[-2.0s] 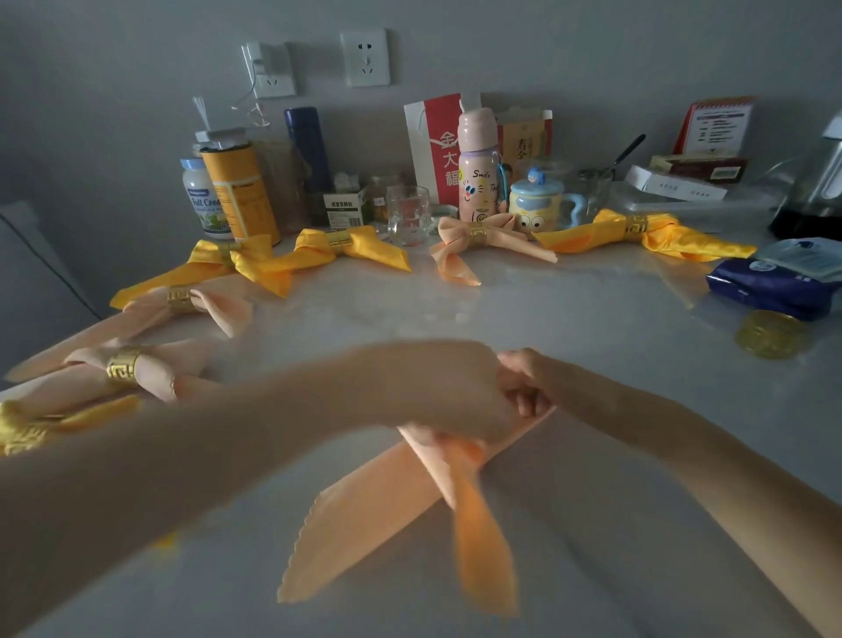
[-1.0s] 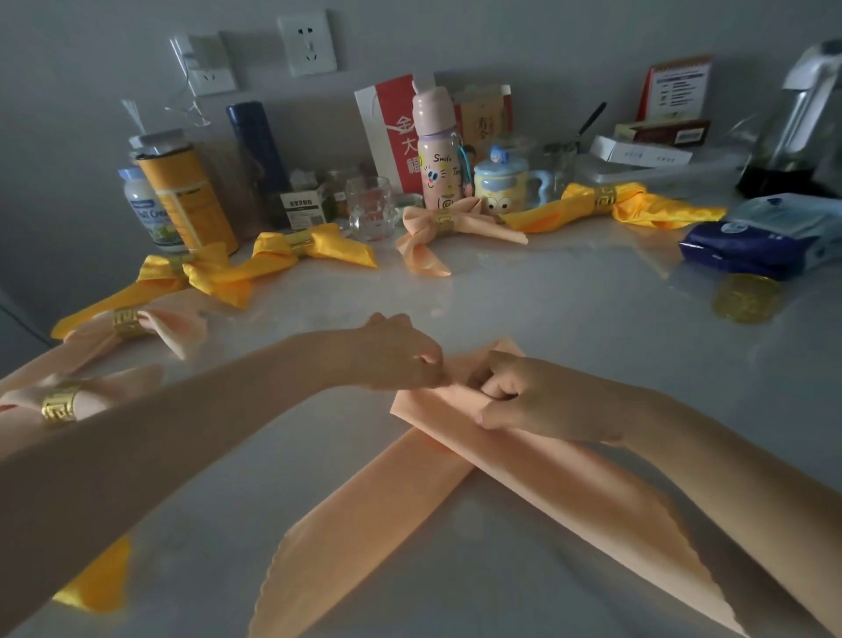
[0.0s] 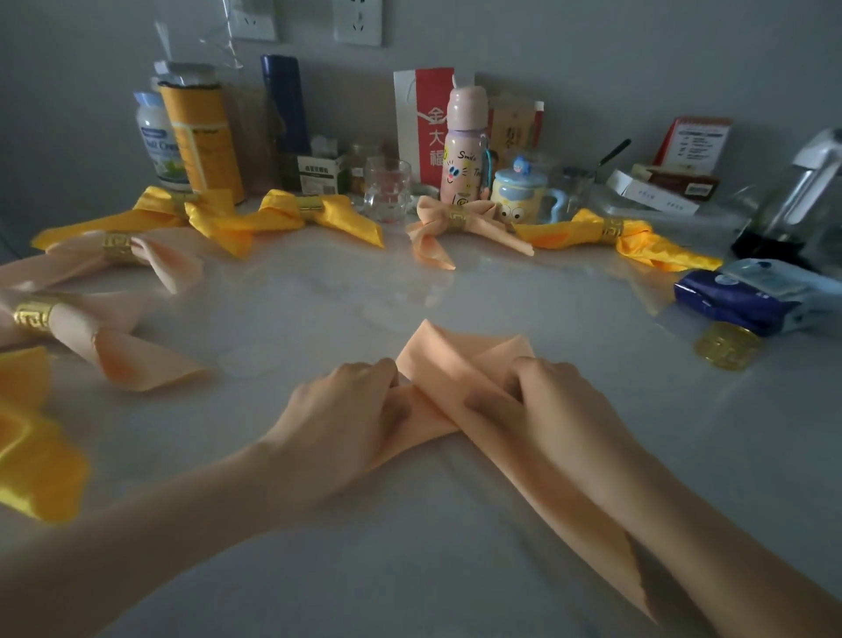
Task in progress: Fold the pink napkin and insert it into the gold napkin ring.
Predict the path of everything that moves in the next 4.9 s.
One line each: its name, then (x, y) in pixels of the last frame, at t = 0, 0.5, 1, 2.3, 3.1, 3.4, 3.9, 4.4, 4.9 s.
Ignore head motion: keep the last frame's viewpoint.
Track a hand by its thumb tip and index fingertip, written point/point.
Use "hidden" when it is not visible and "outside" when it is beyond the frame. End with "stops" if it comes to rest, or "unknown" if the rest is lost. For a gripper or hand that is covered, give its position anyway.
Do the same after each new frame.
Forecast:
pink cloth napkin: (454, 392) (457, 391) (462, 385) (499, 396) (505, 399) (484, 381) (382, 342) (407, 339) (405, 337)
gold napkin ring: (728, 345) (728, 345) (728, 345) (728, 345) (728, 345) (728, 345) (728, 345) (683, 338) (564, 357)
left hand: (406, 381)/(396, 387) (443, 378)/(457, 335) (451, 352)/(427, 335) (484, 383)/(500, 338) (487, 398)/(505, 349) (466, 382)/(481, 327) (483, 353)/(460, 324) (517, 398)/(520, 354) (516, 368)/(502, 370)
right hand: (456, 385)/(509, 401) (465, 388)/(471, 326) (470, 376)/(503, 350) (501, 402)/(528, 356) (498, 360)/(509, 336) (475, 392)/(502, 326) (571, 305)/(581, 291) (676, 333)/(679, 336) (543, 340)/(551, 349)

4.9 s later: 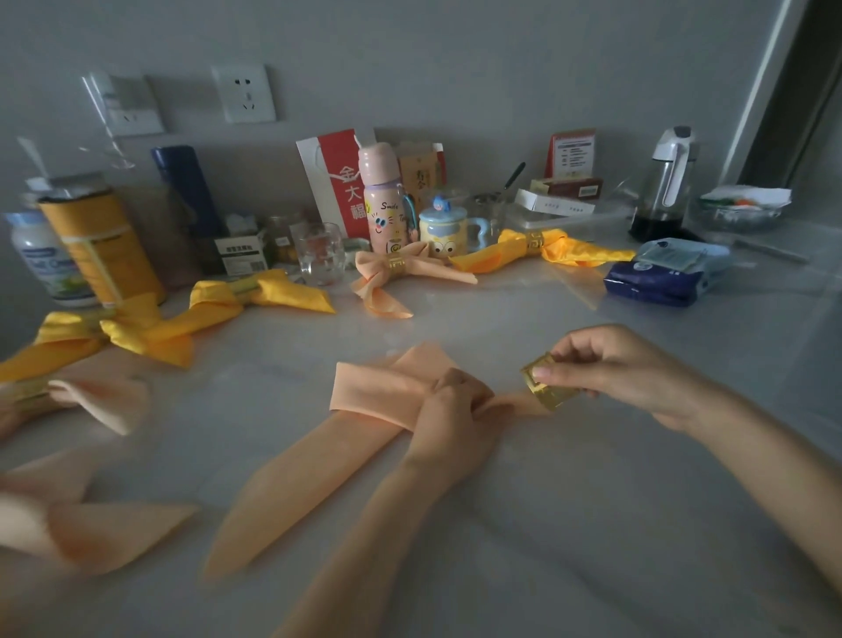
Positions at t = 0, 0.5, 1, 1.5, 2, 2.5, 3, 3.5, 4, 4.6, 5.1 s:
pink cloth napkin: (392, 401) (392, 398) (392, 397) (385, 384) (416, 382) (431, 388) (422, 394) (419, 398) (424, 392) (418, 390) (443, 394)
gold napkin ring: (550, 380) (500, 382) (506, 396) (490, 384) (473, 394) (468, 395) (448, 399) (455, 399) (459, 393) (449, 393) (425, 389)
left hand: (507, 400)/(493, 405) (478, 379)/(488, 394) (494, 386)/(489, 365) (489, 405)/(491, 363) (473, 418)/(478, 372) (465, 414)/(474, 372) (444, 420)/(456, 376) (432, 418)/(444, 369) (440, 403)/(447, 374) (435, 415)/(454, 365) (428, 401)/(441, 360)
right hand: (528, 371)/(536, 375) (516, 370)/(495, 370) (505, 398)/(499, 396) (509, 374)/(516, 390) (508, 367)/(510, 396) (492, 402)/(503, 418) (498, 414)/(483, 403) (463, 406)/(465, 370) (470, 383)/(463, 388) (455, 393)/(477, 412) (475, 413)/(479, 426)

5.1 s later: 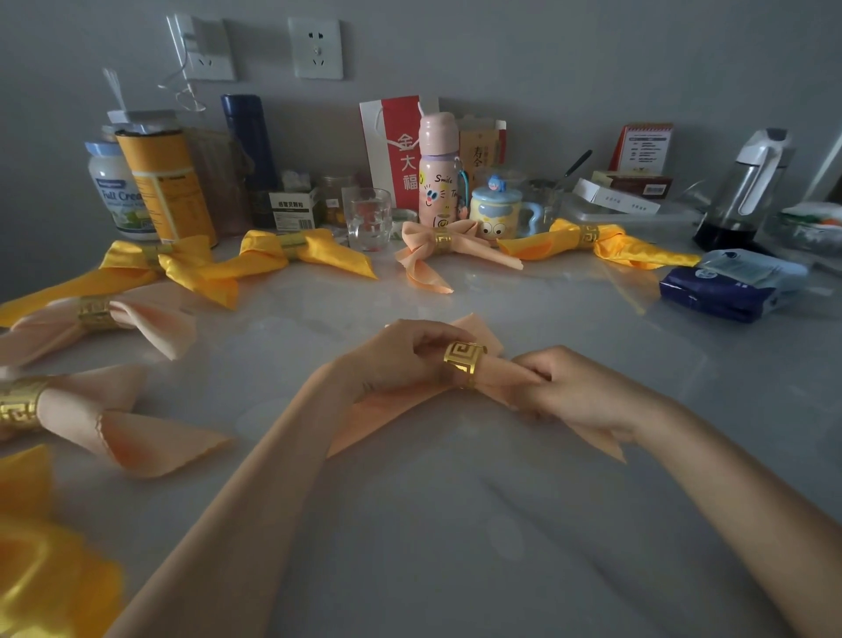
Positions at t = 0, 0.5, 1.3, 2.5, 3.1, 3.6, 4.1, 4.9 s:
pink cloth napkin: (479, 370) (478, 367) (462, 370) (422, 359) (421, 356) (426, 354) (421, 368) (438, 385)
gold napkin ring: (462, 362) (460, 360) (446, 355) (457, 342) (456, 346) (458, 340) (450, 356) (464, 353)
left hand: (462, 375)/(481, 337) (455, 379)/(472, 335) (445, 371)/(458, 332) (421, 329)/(435, 313) (400, 333)/(420, 328) (447, 317)/(445, 312) (441, 341)/(454, 340) (466, 386)/(497, 336)
right hand: (508, 394)/(513, 406) (509, 375)/(480, 385) (451, 334)/(460, 347) (463, 340)/(445, 359) (466, 339)/(461, 359) (464, 332)/(460, 358) (448, 349)/(437, 349) (465, 351)/(463, 377)

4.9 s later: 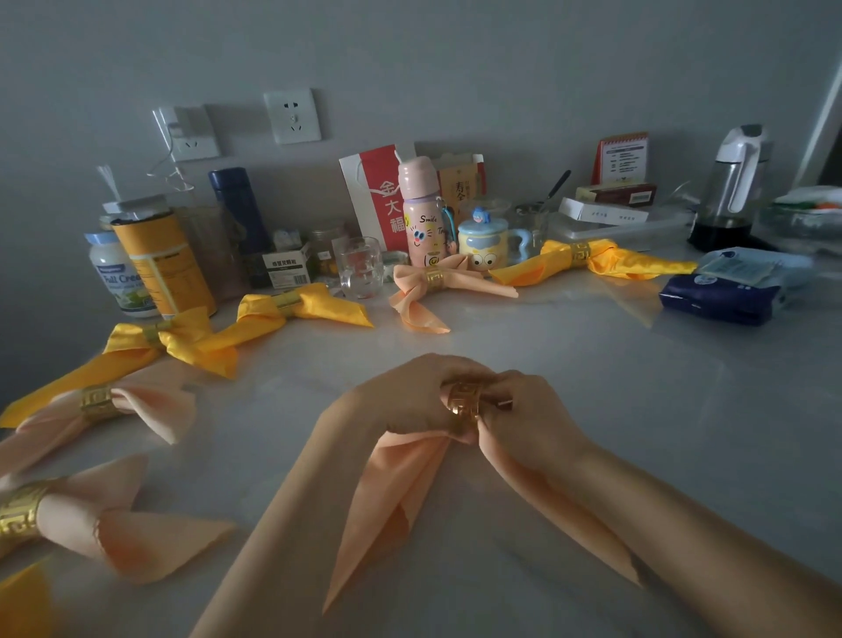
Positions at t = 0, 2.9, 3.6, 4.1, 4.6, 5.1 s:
pink cloth napkin: (441, 438) (520, 403) (498, 386) (507, 377) (497, 363) (492, 357)
gold napkin ring: (463, 401) (486, 406) (465, 384) (480, 365) (520, 357) (520, 359)
left hand: (470, 436)/(496, 377) (502, 442)/(501, 387) (484, 405)/(481, 373) (480, 394)/(499, 315) (489, 343)/(491, 350) (479, 330)/(489, 331)
right hand: (463, 399)/(462, 430) (522, 375)/(502, 364) (524, 373)/(532, 392) (555, 316)/(549, 322) (533, 348)/(535, 333) (484, 387)/(499, 341)

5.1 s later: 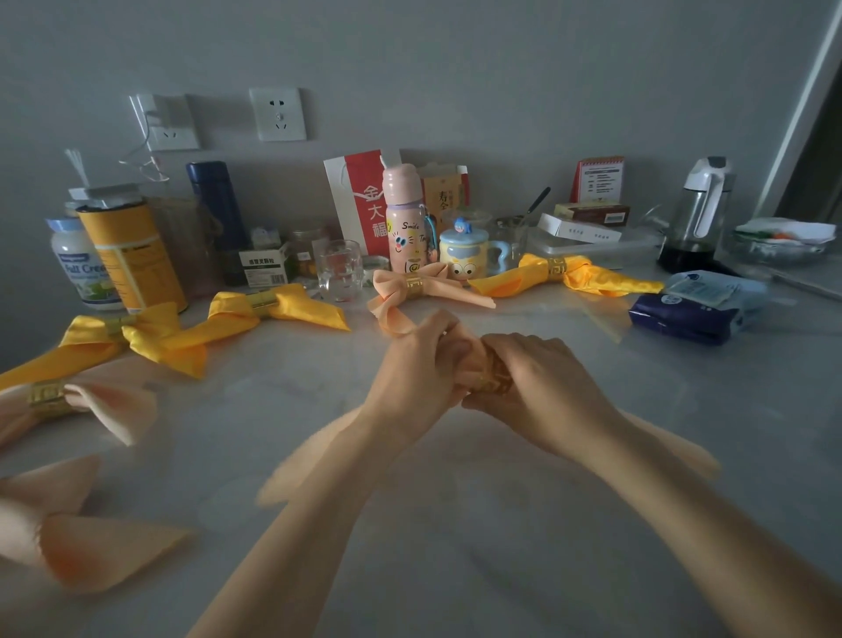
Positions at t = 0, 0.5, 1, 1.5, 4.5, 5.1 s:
pink cloth napkin: (467, 366) (453, 422) (426, 395) (424, 392) (499, 443) (488, 405)
gold napkin ring: (495, 368) (492, 412) (429, 377) (436, 377) (460, 439) (453, 403)
left hand: (456, 339)/(465, 340) (475, 379)/(454, 362) (444, 376)/(440, 377) (439, 367)/(440, 378) (466, 455)/(485, 424) (451, 384)/(458, 396)
right hand: (458, 395)/(475, 350) (472, 438)/(453, 386) (486, 350)/(484, 392) (482, 386)/(458, 374) (466, 421)/(475, 425) (497, 377)/(480, 369)

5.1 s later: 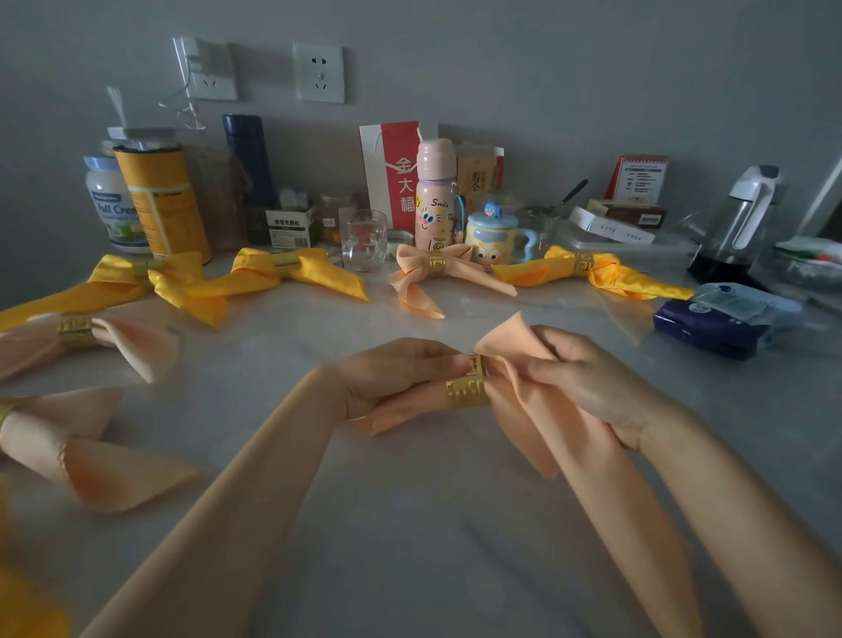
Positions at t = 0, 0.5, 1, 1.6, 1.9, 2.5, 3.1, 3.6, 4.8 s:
pink cloth napkin: (503, 388) (512, 381) (516, 388) (515, 430) (532, 420) (534, 411) (537, 375) (496, 337) (506, 392)
gold napkin ring: (467, 381) (475, 374) (478, 379) (485, 409) (500, 390) (497, 390) (508, 362) (458, 322) (461, 390)
left hand: (468, 363)/(473, 375) (474, 349)/(485, 372) (480, 354)/(492, 362) (489, 390)/(499, 387) (536, 377)/(501, 380) (486, 385)/(490, 392) (459, 321)/(469, 342) (430, 294)/(437, 283) (488, 404)/(482, 368)
right hand: (514, 362)/(499, 352) (536, 353)/(521, 353) (508, 369)/(494, 386) (498, 408)/(528, 424) (496, 376)/(502, 367) (521, 376)/(497, 365) (530, 330)/(520, 331) (522, 343)/(507, 328) (474, 354)/(497, 374)

